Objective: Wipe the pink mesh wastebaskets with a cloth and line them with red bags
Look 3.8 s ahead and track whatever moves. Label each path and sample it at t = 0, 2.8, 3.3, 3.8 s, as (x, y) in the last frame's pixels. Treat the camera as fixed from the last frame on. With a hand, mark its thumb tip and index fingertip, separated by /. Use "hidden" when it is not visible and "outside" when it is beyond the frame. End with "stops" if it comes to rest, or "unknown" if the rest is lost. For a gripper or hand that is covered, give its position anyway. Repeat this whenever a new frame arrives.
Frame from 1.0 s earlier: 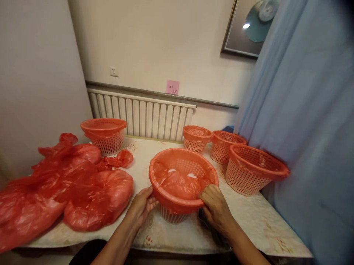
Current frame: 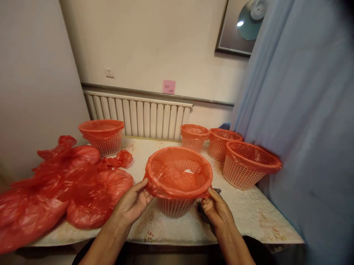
filled red plastic bag: (179, 173) (177, 169) (174, 164) (170, 163)
left hand: (148, 181)/(150, 177) (150, 132)/(151, 134) (141, 134)/(138, 135) (127, 137)/(136, 140)
right hand: (206, 187)/(208, 186) (207, 133)/(208, 133) (206, 134)/(207, 135) unknown

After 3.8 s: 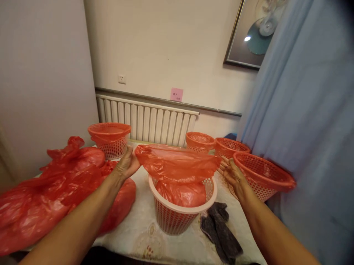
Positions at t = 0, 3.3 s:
left hand: (137, 144)/(145, 147) (184, 205)/(177, 207)

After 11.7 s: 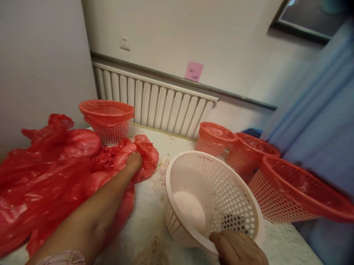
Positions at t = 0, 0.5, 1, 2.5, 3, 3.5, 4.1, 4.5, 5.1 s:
pale pink mesh wastebasket: hidden (212, 205) (219, 214) outside (229, 252) (229, 251) (225, 258) outside outside
gray cloth: (233, 223) (233, 223) (233, 223) outside outside outside outside outside outside

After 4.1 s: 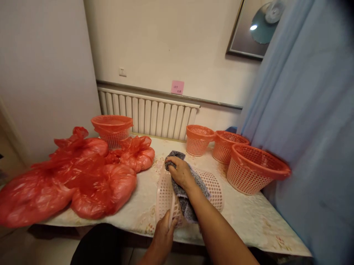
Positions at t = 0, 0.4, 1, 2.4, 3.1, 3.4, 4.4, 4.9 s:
pale pink mesh wastebasket: (189, 193) (192, 193) (191, 192) (188, 191) (186, 189) (188, 188) (190, 187) (194, 185)
gray cloth: (187, 188) (188, 188) (189, 193) (198, 190) (217, 191) (217, 191) (210, 185) (213, 193)
left hand: (178, 217)/(180, 214) (179, 208)/(181, 198) (180, 204)/(183, 198) (179, 206)/(181, 192) (181, 211)/(183, 203) (180, 207)/(181, 199) (186, 212)/(186, 204) (189, 198)/(186, 191)
right hand: (172, 168)/(164, 163) (174, 168)/(168, 161) (181, 165)/(176, 159) (181, 194)/(174, 180) (210, 177)/(206, 167) (213, 182)/(210, 171) (207, 173)/(203, 163) (221, 174)/(220, 166)

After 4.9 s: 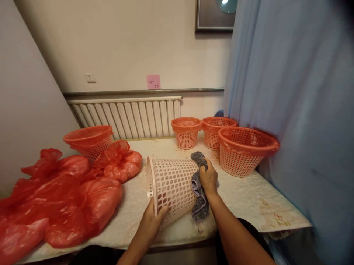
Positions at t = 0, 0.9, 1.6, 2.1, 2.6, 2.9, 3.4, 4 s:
gray cloth: (201, 187) (184, 185) (198, 176) (183, 183) (205, 187) (203, 187) (182, 183) (201, 187)
left hand: (167, 203)/(166, 194) (175, 207)/(177, 199) (169, 193)/(170, 185) (173, 207)/(177, 196) (177, 216)/(180, 206) (173, 197)/(174, 188) (174, 199)/(175, 187) (177, 215)/(180, 207)
right hand: (204, 166)/(204, 158) (184, 178)/(176, 166) (194, 175)/(186, 164) (176, 189)/(165, 177) (206, 167)/(203, 158) (205, 169)/(202, 159) (174, 198)/(163, 183) (203, 168)/(200, 158)

